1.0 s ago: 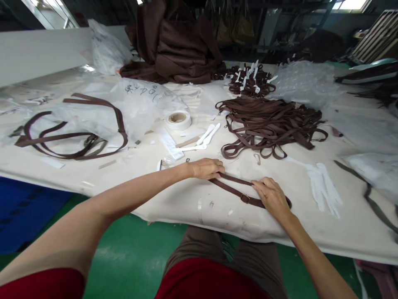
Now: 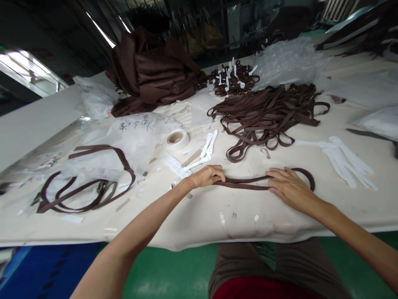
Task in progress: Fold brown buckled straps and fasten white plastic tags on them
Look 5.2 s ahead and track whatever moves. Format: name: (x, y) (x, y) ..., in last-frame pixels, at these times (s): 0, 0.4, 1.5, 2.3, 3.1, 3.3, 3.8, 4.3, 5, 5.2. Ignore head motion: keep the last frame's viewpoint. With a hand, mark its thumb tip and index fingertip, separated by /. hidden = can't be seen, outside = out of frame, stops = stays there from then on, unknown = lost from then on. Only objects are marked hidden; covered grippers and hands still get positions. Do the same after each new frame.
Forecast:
brown buckled strap: (255, 183) (256, 182) (264, 201) (251, 203) (244, 196) (240, 195) (240, 191) (247, 187) (228, 180) (235, 182)
white plastic tag: (309, 144) (309, 144) (309, 144) (309, 144) (309, 144) (309, 144) (309, 144) (309, 144) (301, 139) (302, 143)
left hand: (221, 179)/(224, 184) (221, 183)/(225, 183) (231, 211)/(241, 209) (232, 205)/(237, 207) (233, 197)/(237, 201) (229, 195)/(237, 194) (234, 195)/(243, 184) (238, 191)/(240, 189) (238, 181)/(234, 179) (247, 184)/(241, 182)
right hand: (272, 186)/(271, 190) (274, 185)/(273, 188) (284, 190)/(280, 189) (264, 200)/(255, 201) (244, 211)/(243, 182) (243, 202)/(243, 191) (239, 198)/(242, 190) (289, 153)/(282, 156) (303, 145)/(303, 142) (304, 148)/(304, 145)

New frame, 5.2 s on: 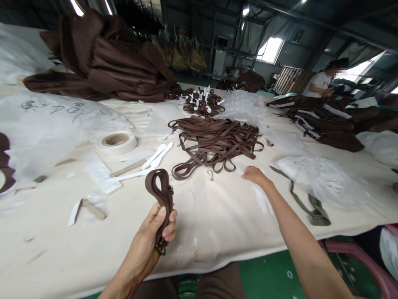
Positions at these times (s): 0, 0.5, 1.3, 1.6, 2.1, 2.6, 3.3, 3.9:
brown buckled strap: (163, 206) (152, 209) (171, 211) (174, 208) (181, 212) (179, 212) (173, 215) (182, 218)
white plastic tag: (243, 174) (251, 165) (169, 225) (168, 228) (173, 227) (174, 219) (173, 218) (174, 208)
left hand: (173, 209)/(172, 206) (159, 211)/(158, 210) (158, 225)/(163, 220) (161, 223)/(164, 208) (166, 219)/(173, 213) (166, 221)/(170, 211) (167, 220)/(171, 213) (166, 225)/(177, 210)
right hand: (243, 177)/(244, 175) (243, 163)/(253, 164) (163, 218)/(169, 216) (164, 219)/(172, 221) (172, 236)/(176, 244) (172, 219)/(179, 219) (179, 203)/(176, 203) (173, 193)/(174, 196)

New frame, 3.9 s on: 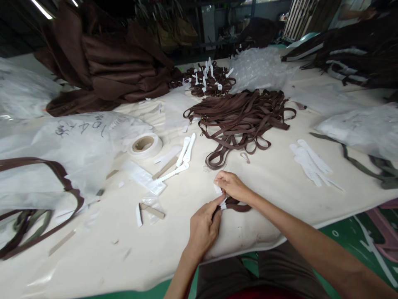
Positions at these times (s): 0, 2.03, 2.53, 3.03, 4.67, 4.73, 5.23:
brown buckled strap: hidden (227, 126) (232, 169) hidden (245, 160) (254, 162) (233, 140)
right hand: (215, 183)/(216, 186) (217, 142)/(219, 140) (224, 218)/(228, 218) unknown

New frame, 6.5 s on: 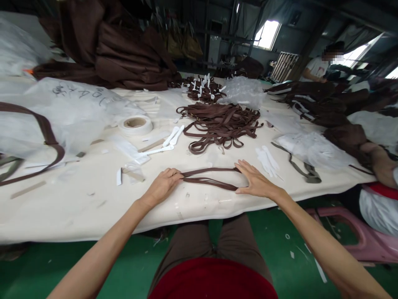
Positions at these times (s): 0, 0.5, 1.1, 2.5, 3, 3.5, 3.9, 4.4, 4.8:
brown buckled strap: (211, 178) (207, 179) (215, 184) (192, 182) (195, 171) (207, 176) (210, 175) (210, 175) (207, 180)
left hand: (182, 180)/(184, 181) (181, 179)/(187, 176) (182, 177)/(187, 176) (187, 190)/(188, 176) (187, 177)/(187, 179) (206, 178)/(209, 184) (210, 178)/(213, 182) (204, 178)/(203, 179) (207, 183)/(207, 180)
right hand: (238, 190)/(235, 165) (229, 186)/(222, 179) (225, 188)/(222, 192) (200, 182)/(201, 184) (209, 170)/(206, 165) (215, 155)/(208, 157) (213, 161)/(207, 165) (211, 177)/(212, 161) (208, 185)/(208, 182)

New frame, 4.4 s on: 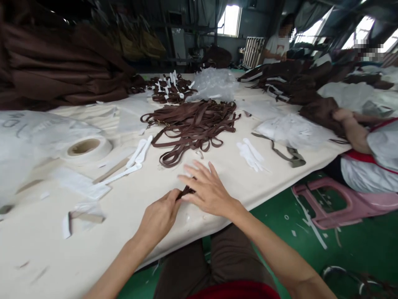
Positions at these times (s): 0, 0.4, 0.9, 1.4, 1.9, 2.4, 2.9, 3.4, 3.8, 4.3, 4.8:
brown buckled strap: (185, 193) (187, 197) (193, 195) (191, 194) (181, 178) (210, 196) (205, 196) (201, 195) (201, 193) (197, 202) (202, 202)
white plastic tag: hidden (246, 156) (244, 152) (225, 164) (262, 205) (204, 209) (200, 212) (194, 200) (194, 202) (194, 204) (194, 198)
left hand: (179, 199)/(180, 198) (186, 202)/(188, 196) (185, 202)/(186, 199) (184, 200)/(185, 198) (178, 193)/(181, 193) (201, 207)/(200, 200) (193, 203)/(195, 201) (192, 204)/(193, 196) (191, 205)/(192, 198) (190, 207)/(191, 201) (192, 208)/(194, 192)
right hand: (185, 198)/(183, 178) (189, 203)/(189, 198) (250, 158)/(249, 159) (231, 166)/(230, 167) (256, 203)/(260, 206) (202, 202)/(208, 205) (202, 219)/(207, 225) (196, 205)/(201, 205) (195, 203)/(199, 203) (198, 192)/(194, 194) (190, 183)/(190, 186)

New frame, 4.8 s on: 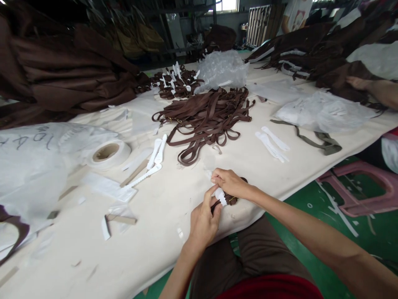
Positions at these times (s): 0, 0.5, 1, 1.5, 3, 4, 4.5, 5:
brown buckled strap: (228, 198) (226, 193) (227, 191) (144, 85) hidden hidden hidden hidden
white plastic tag: (220, 195) (217, 189) (215, 187) (150, 79) hidden hidden hidden hidden
brown buckled strap: hidden hidden hidden hidden (213, 95) (165, 103) (147, 82) outside
left hand: (219, 204)/(218, 188) (220, 198)/(221, 201) (219, 211)/(227, 196) (164, 105)/(163, 95) (190, 176)/(193, 171) unknown
right hand: (213, 178)/(213, 182) (211, 177)/(212, 180) (208, 175)/(211, 178) (232, 169)/(233, 173) (225, 91)/(216, 91) unknown

